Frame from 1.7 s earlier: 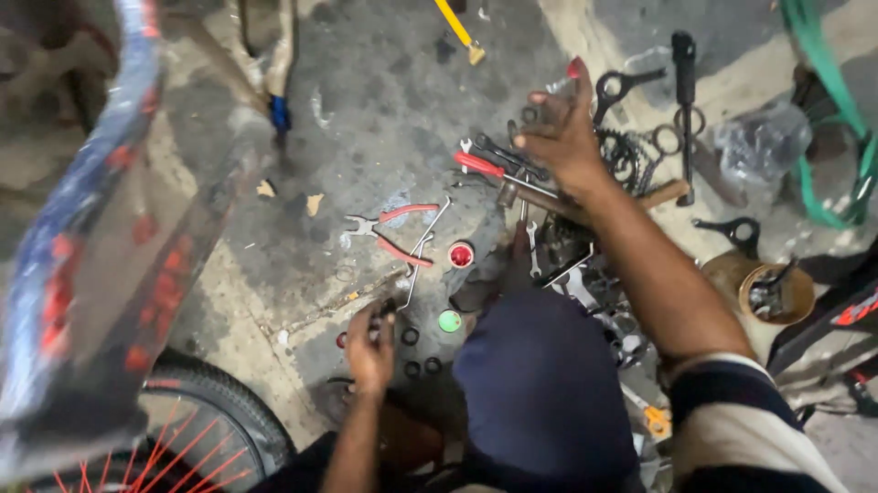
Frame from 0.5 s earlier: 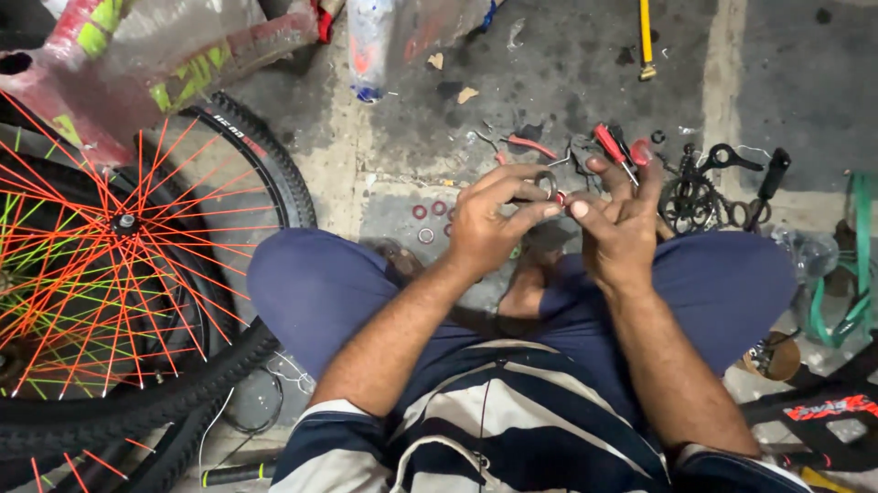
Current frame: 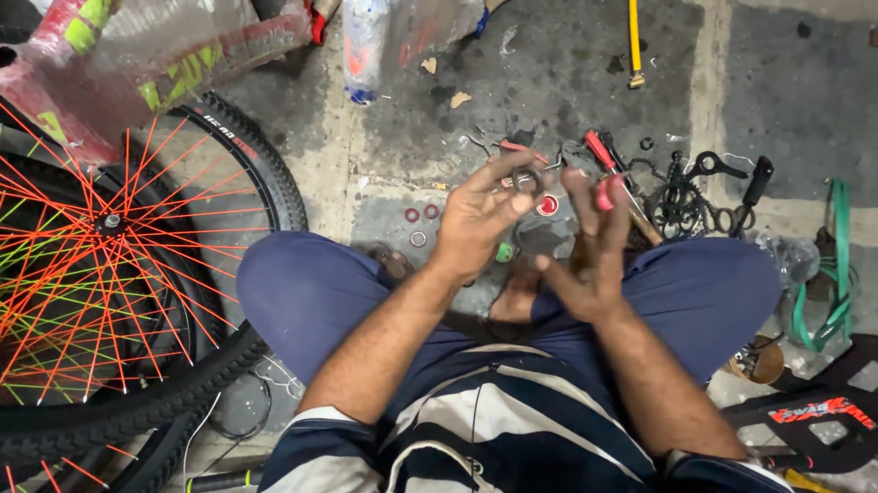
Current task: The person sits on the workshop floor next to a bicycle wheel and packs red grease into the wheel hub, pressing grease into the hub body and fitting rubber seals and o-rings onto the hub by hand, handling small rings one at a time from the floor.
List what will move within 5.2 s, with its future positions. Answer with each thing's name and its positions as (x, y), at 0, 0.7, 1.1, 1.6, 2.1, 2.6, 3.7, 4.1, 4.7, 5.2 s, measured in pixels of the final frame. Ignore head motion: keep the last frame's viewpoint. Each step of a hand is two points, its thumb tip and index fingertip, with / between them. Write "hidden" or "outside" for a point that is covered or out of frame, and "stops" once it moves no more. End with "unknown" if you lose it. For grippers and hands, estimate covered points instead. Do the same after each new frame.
small metal bearing ring: (527, 182) (531, 181) (529, 181) (522, 175) (521, 176) (528, 190) (514, 175) (516, 176) (512, 169) (508, 165)
left hand: (526, 201)/(528, 157) (525, 202)/(526, 161) (522, 199)/(526, 161) (506, 190)/(518, 157) (515, 199)/(516, 157) (528, 215)/(514, 167) (510, 194)/(514, 155) (513, 195)/(507, 158) (507, 189)/(503, 154) (502, 183)/(501, 143)
right hand: (541, 256)/(616, 182) (533, 222)/(557, 178) (531, 238)/(596, 172) (576, 245)/(615, 164) (568, 259)/(605, 175) (544, 213)/(592, 141) (547, 241)/(642, 149) (507, 244)/(572, 210) (521, 245)/(598, 172) (527, 260)/(618, 176)

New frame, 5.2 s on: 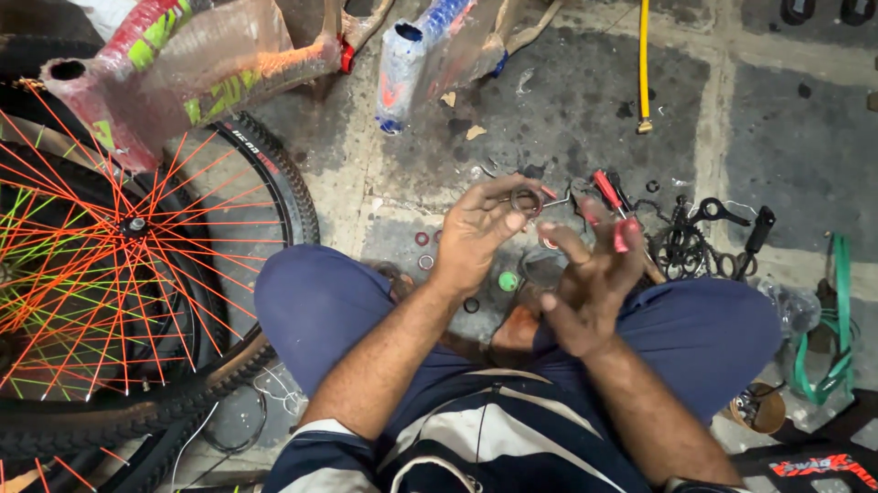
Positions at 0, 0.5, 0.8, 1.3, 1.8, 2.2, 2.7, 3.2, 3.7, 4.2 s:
small metal bearing ring: (525, 201) (530, 205) (528, 204) (524, 202) (526, 206) (511, 180) (520, 180) (524, 201) (526, 203) (532, 213)
left hand: (519, 218)/(519, 181) (517, 215)/(523, 179) (521, 219)/(524, 186) (520, 224)/(519, 186) (527, 227)/(522, 186) (507, 194)/(511, 161) (512, 188)/(518, 158) (513, 215)/(517, 179) (516, 220)/(520, 180) (526, 237)/(523, 191)
right hand: (539, 293)/(632, 221) (524, 278)/(614, 215) (514, 267)/(588, 238) (529, 288)/(619, 225) (521, 286)/(602, 246) (544, 258)/(625, 201) (521, 247)/(598, 181) (523, 286)/(601, 206) (534, 271)/(589, 195) (552, 237)/(602, 164)

